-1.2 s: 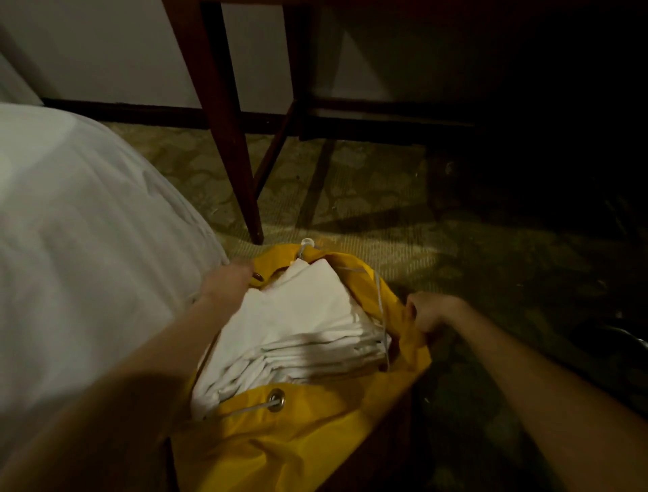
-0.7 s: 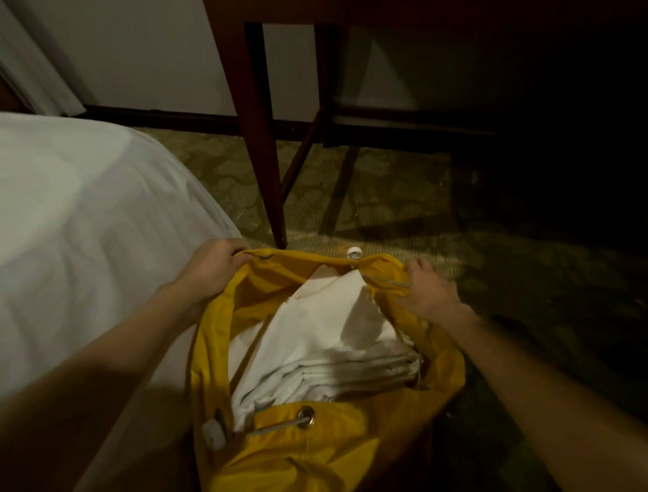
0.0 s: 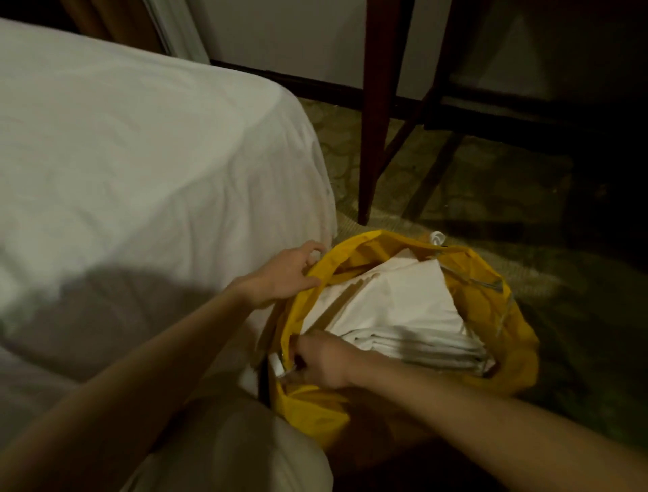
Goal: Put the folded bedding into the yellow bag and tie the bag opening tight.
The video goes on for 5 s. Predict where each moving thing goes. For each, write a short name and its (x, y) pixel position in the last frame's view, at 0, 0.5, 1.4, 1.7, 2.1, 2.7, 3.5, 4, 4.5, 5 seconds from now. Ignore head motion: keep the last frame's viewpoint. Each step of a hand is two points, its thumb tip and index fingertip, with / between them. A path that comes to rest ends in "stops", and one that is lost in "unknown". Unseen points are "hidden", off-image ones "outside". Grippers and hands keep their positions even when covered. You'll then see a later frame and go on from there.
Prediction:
yellow drawstring bag: (400, 370) (399, 362) (389, 354) (388, 352) (385, 360) (385, 363) (378, 351) (376, 355) (367, 358) (391, 358)
left hand: (321, 281)/(325, 253) (315, 295)/(314, 292) (311, 201)/(319, 193) (342, 225)/(326, 228) (363, 291)/(379, 282) (365, 261)/(371, 259) (358, 175)/(344, 186) (316, 142)/(310, 153) (327, 172)/(325, 186) (379, 241)/(393, 252)
right hand: (279, 382)/(295, 364) (306, 308)/(329, 327) (335, 312)/(333, 311) (402, 266)/(401, 269) (438, 233)/(440, 232) (399, 258)/(405, 260) (382, 245)/(380, 261) (337, 149)/(330, 192) (323, 213)/(335, 248) (322, 147)/(338, 182)

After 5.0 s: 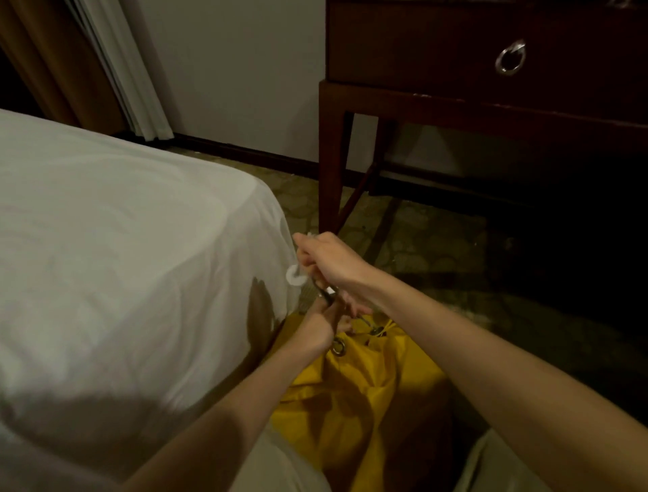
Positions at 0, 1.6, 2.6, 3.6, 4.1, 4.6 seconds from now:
yellow drawstring bag: (359, 401) (349, 412) (358, 404) (391, 387) (379, 404) (394, 392)
left hand: (342, 300)/(354, 309) (327, 290)/(326, 310) (342, 223)/(341, 240) (406, 276)/(416, 300) (379, 300)/(387, 312) (388, 243)/(380, 265)
right hand: (294, 231)/(309, 259) (381, 337)/(390, 333) (316, 299)/(328, 320) (375, 199)/(379, 223) (366, 242)/(370, 256) (364, 176)/(372, 195)

